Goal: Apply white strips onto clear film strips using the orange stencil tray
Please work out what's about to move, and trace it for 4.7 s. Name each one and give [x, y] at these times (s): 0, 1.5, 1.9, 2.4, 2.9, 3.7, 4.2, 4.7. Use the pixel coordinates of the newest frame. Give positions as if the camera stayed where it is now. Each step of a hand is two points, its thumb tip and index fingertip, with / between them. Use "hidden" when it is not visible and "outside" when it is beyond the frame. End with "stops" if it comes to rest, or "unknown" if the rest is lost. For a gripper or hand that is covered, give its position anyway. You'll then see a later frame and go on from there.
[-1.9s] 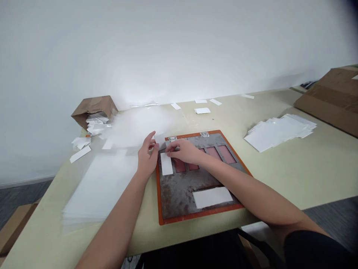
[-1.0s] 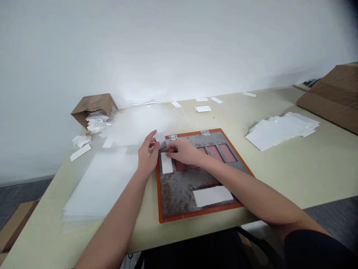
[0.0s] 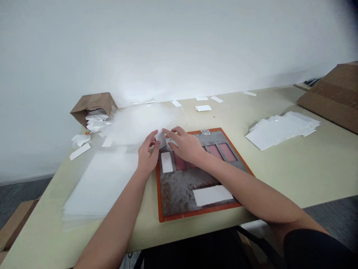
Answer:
right hand: [171, 141]/[163, 130] [180, 148]/[183, 149] [180, 149]/[182, 150] stops

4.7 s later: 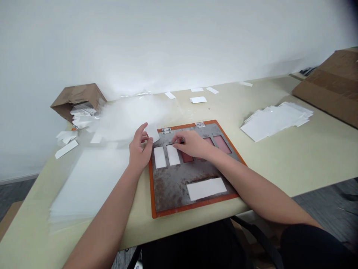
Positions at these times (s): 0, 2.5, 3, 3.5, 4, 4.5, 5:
small white strip: hidden hidden hidden hidden hidden [183, 145] [187, 151]
small white strip: [153, 134] [152, 132] [154, 134] [160, 137] [157, 137] [159, 134] [159, 135]
left hand: [151, 139]/[146, 124] [150, 141]/[148, 126] [150, 142]/[149, 126] [154, 143]/[157, 129] [162, 144]/[156, 129] [156, 142]/[155, 129] [155, 142]/[154, 128]

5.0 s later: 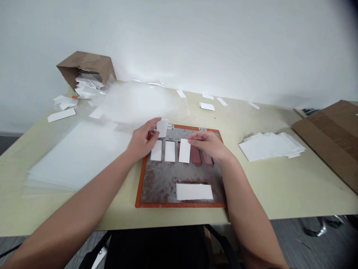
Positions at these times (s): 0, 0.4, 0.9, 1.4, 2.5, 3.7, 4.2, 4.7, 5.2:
left hand: [156, 133]/[159, 120] [156, 133]/[160, 120] [156, 133]/[160, 120] [157, 133]/[160, 119] [157, 134]/[160, 120] [157, 134]/[160, 120] [158, 134]/[161, 121] [162, 139]/[169, 128] [162, 137]/[170, 128]
right hand: [188, 142]/[188, 141] [187, 141]/[187, 142] [187, 142]/[187, 142] [186, 142]/[187, 141] [187, 142]/[187, 142] [187, 143]/[185, 144] [187, 141]/[183, 135] [178, 143]/[171, 125] [177, 142]/[170, 125]

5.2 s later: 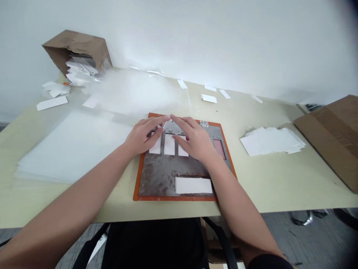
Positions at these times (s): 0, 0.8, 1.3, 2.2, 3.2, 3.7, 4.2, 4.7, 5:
small white strip: hidden [194, 135] [197, 145] stops
left hand: [161, 129]/[170, 120] [159, 128]/[165, 115] stops
right hand: [177, 135]/[170, 116] [200, 127]/[200, 124] [201, 136]/[201, 136] [199, 137]/[201, 136] [199, 136]/[200, 138] [198, 137]/[198, 139] [198, 138]/[197, 139] [197, 139]/[197, 139] [197, 143]/[200, 142]

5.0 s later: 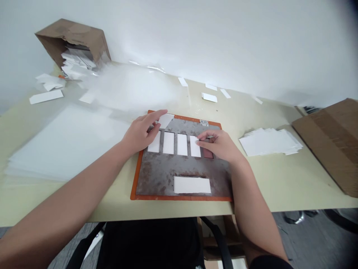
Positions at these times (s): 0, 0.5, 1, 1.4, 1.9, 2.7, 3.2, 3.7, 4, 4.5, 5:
small white strip: [166, 120] [193, 140] [210, 143] [209, 146] [209, 145] [208, 147] [208, 147] [208, 147] [203, 147] stops
left hand: [157, 124]/[164, 112] [175, 144]/[194, 134] [168, 136]/[173, 116] [166, 135]/[170, 115] [166, 135]/[170, 115] [166, 135]/[169, 115] [166, 135]/[169, 115] [166, 135]/[170, 114] [165, 135]/[169, 115] [163, 133]/[169, 116] [163, 133]/[169, 115]
right hand: [196, 142]/[199, 141] [194, 142]/[192, 143] [214, 137]/[213, 135] [213, 140]/[210, 137] [212, 140]/[209, 137] [209, 141]/[207, 139] [209, 141]/[208, 139] [210, 140]/[209, 138] [217, 127]/[215, 129] [214, 99]/[213, 98] [209, 101]/[211, 96]

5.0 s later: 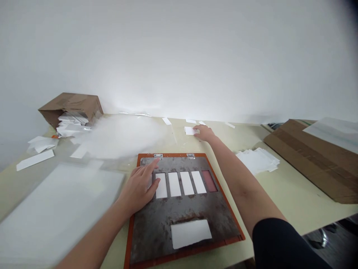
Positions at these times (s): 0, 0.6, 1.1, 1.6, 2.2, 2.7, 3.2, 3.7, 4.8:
small white strip: [191, 131] [191, 130] [190, 133] [183, 139] [155, 162] [161, 167] [202, 166] [213, 179] [212, 180]
left hand: [156, 177]/[160, 159] [156, 177]/[160, 159] [156, 178]/[160, 160] [156, 178]/[160, 160] [152, 169]/[153, 175] [154, 173]/[156, 178] [159, 178]/[160, 179] [159, 177]/[161, 176] [159, 176]/[161, 175]
right hand: [194, 134]/[194, 130] [197, 133]/[196, 133] [195, 135]/[195, 136] [187, 141]/[188, 141] [162, 166]/[164, 156] [168, 159]/[167, 158] [206, 159]/[208, 158] [215, 171]/[213, 169] [214, 172]/[212, 169]

